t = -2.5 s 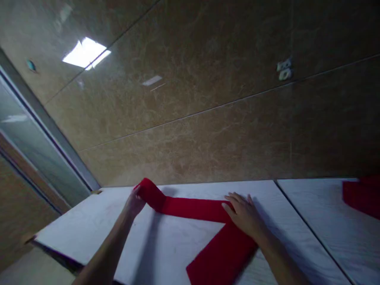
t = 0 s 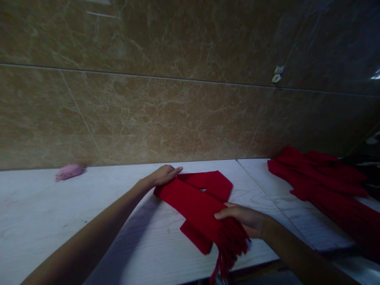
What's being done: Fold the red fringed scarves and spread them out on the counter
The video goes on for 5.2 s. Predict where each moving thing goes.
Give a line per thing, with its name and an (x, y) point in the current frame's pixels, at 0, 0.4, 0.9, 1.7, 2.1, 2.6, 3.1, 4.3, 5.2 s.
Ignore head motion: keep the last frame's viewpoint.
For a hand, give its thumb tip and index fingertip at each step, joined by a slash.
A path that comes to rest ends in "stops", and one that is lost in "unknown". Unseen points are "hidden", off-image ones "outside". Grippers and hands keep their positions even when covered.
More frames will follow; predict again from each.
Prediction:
red fringed scarf: (202, 208) (203, 215) (203, 221) (207, 225) (205, 232) (192, 187) (181, 188) (186, 187) (192, 209)
left hand: (183, 167)/(170, 179) (186, 175)/(170, 184) (184, 179)/(169, 187) (188, 199)/(193, 188) (224, 225)/(225, 202) (167, 154)/(176, 165) (146, 148)/(154, 150) (160, 157)/(164, 159) (193, 194)/(194, 192)
right hand: (215, 219)/(208, 215) (222, 229)/(209, 224) (222, 237)/(217, 233) (217, 239)/(214, 240) (218, 218)/(214, 220) (207, 192)/(207, 197) (198, 204)/(197, 206) (204, 205)/(200, 209) (203, 202)/(199, 205)

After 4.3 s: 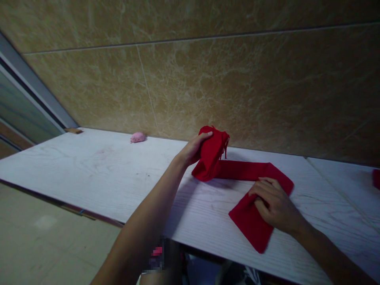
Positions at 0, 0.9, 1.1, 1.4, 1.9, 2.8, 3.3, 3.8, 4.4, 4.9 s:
red fringed scarf: (237, 171) (242, 196) (241, 198) (243, 203) (253, 196) (252, 196) (254, 199) (254, 194) (256, 208) (261, 208)
left hand: (213, 133)/(217, 137) (244, 181)/(247, 179) (241, 182)/(244, 192) (257, 202)/(244, 198) (261, 188)/(241, 189) (259, 183)/(246, 184) (255, 185)/(248, 187) (259, 181)/(244, 184) (228, 159)/(223, 165) (230, 154)/(215, 165)
right hand: (257, 197)/(251, 199) (256, 194)/(250, 195) (255, 193)/(250, 193) (255, 191)/(251, 192) (294, 213)/(289, 214) unknown

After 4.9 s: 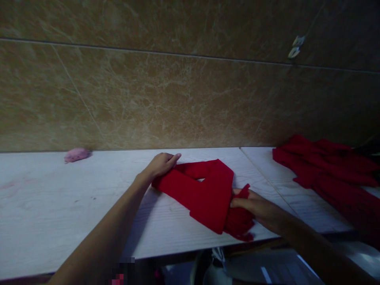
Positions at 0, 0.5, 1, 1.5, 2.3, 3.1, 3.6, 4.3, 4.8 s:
red fringed scarf: (207, 196) (206, 204) (203, 202) (201, 199) (199, 206) (194, 192) (188, 184) stops
left hand: (181, 156)/(171, 169) (180, 164)/(178, 169) (197, 210)/(188, 219) (189, 200)/(179, 209) (160, 170)/(157, 175) (165, 158)/(163, 162) (173, 163)/(177, 157) (162, 154)/(163, 153) (173, 154)/(169, 162)
right hand: (226, 207)/(219, 203) (225, 224)/(226, 219) (208, 210)/(206, 208) unknown

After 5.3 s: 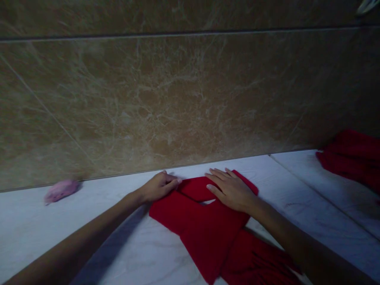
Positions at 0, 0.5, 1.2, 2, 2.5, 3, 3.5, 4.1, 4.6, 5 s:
red fringed scarf: (211, 230) (213, 227) (224, 226) (223, 236) (217, 236) (226, 250) (237, 223) (222, 240) (236, 258) (234, 265)
left hand: (182, 179)/(170, 192) (189, 182)/(181, 193) (213, 242)/(222, 205) (186, 236)/(190, 232) (187, 250)/(183, 254) (195, 262)/(190, 276) (194, 201)/(187, 207) (192, 205)/(174, 214) (209, 263)/(198, 269) outside
right hand: (208, 186)/(204, 175) (223, 171)/(216, 166) (214, 172)/(211, 165) (244, 201)/(236, 202) (187, 194)/(181, 183) (189, 196)/(183, 186) outside/(190, 262) outside (236, 178)/(242, 187) (229, 177)/(236, 186)

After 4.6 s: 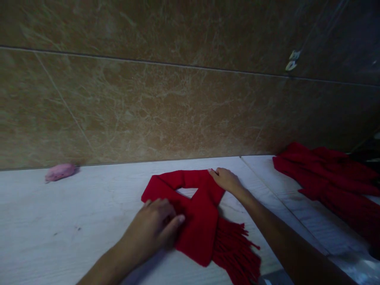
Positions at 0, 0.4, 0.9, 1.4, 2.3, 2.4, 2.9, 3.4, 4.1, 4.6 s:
red fringed scarf: (201, 219) (198, 221) (198, 219) (199, 218) (195, 220) (195, 221) (195, 227) (192, 229) (190, 228) (203, 203)
left hand: (181, 213)/(174, 221) (179, 241)/(172, 254) (176, 232)/(169, 244) (174, 208)/(171, 212) (203, 185)/(198, 191) (203, 182)/(198, 188) (179, 228)/(176, 223) (174, 226)/(169, 234) (159, 176)/(150, 182) (171, 169)/(166, 165)
right hand: (210, 169)/(215, 177) (205, 169)/(210, 176) (208, 169)/(213, 176) (219, 180)/(222, 188) (199, 252)/(196, 240) (198, 256)/(196, 247) (198, 257)/(195, 247) (197, 253)/(194, 251) (223, 179)/(229, 188) (217, 163)/(219, 162)

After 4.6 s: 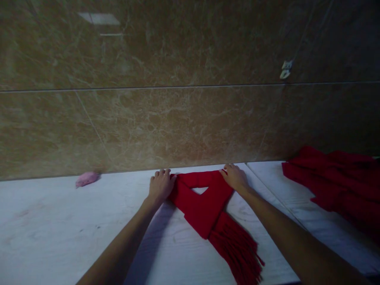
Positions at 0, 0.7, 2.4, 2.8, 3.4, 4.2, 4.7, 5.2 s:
red fringed scarf: (207, 210) (208, 210) (208, 207) (211, 210) (214, 208) (214, 208) (215, 210) (216, 211)
left hand: (176, 176)/(172, 172) (181, 205)/(183, 182) (185, 171)/(175, 182) (186, 175)/(177, 184) (187, 181)/(189, 176) (189, 182)/(189, 174) (188, 185)/(187, 171) (189, 185)/(189, 175)
right hand: (220, 170)/(223, 169) (213, 178)/(214, 168) (210, 171)/(222, 178) (209, 173)/(220, 180) (210, 176)/(208, 173) (210, 177)/(207, 172) stops

